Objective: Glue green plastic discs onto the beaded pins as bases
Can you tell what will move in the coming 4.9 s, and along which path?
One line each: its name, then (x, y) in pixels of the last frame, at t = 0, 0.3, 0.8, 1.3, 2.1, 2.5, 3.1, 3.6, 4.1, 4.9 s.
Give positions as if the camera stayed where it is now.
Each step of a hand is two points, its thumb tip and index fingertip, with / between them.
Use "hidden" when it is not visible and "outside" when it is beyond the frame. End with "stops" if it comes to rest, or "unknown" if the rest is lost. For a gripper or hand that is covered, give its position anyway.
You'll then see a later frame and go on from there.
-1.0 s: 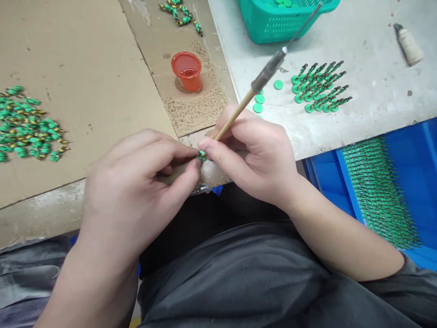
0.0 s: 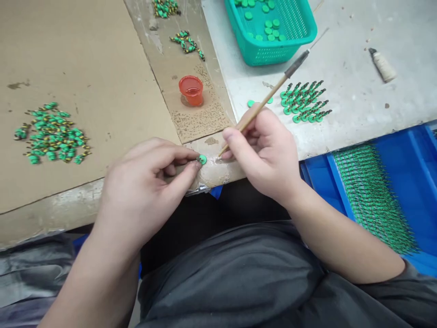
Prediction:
wooden glue applicator with needle tip: (243, 114) (264, 114) (255, 123) (250, 128) (249, 133) (250, 133) (256, 127) (246, 127) (232, 129) (210, 136)
beaded pin with green disc base: (202, 159) (203, 159) (178, 184) (163, 209) hidden (201, 156) (203, 160) (207, 159) stops
left hand: (194, 163)/(198, 160) (197, 163)/(196, 158) (174, 166)/(173, 171) unknown

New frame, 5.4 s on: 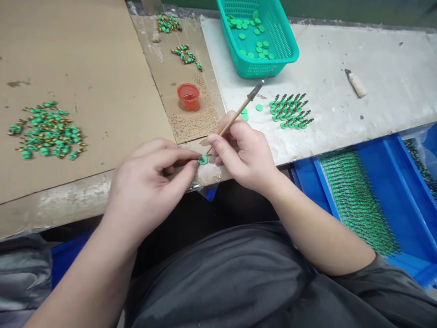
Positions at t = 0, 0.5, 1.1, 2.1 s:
wooden glue applicator with needle tip: (234, 118) (233, 118) (225, 123) (310, 169)
left hand: (196, 162)/(199, 159) (198, 160)/(199, 156) (200, 161)/(199, 159) (197, 159)/(194, 152)
right hand: (205, 138)/(216, 151) (207, 142)/(220, 156) (201, 146)/(210, 160) (277, 175)/(278, 182)

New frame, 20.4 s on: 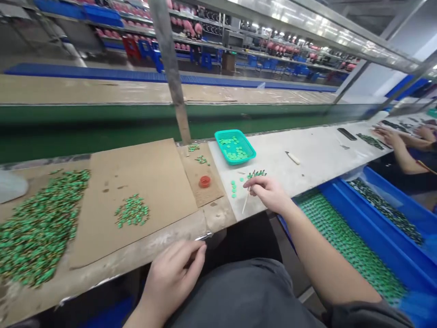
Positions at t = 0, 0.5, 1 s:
wooden glue applicator with needle tip: (247, 198) (286, 212) (278, 210)
green plastic disc: (234, 196) (227, 203) (219, 211)
left hand: (200, 245)/(203, 249) (229, 196)/(233, 196) (219, 211)/(213, 216)
right hand: (251, 189)/(241, 189) (268, 200)/(271, 206) (263, 198)/(257, 203)

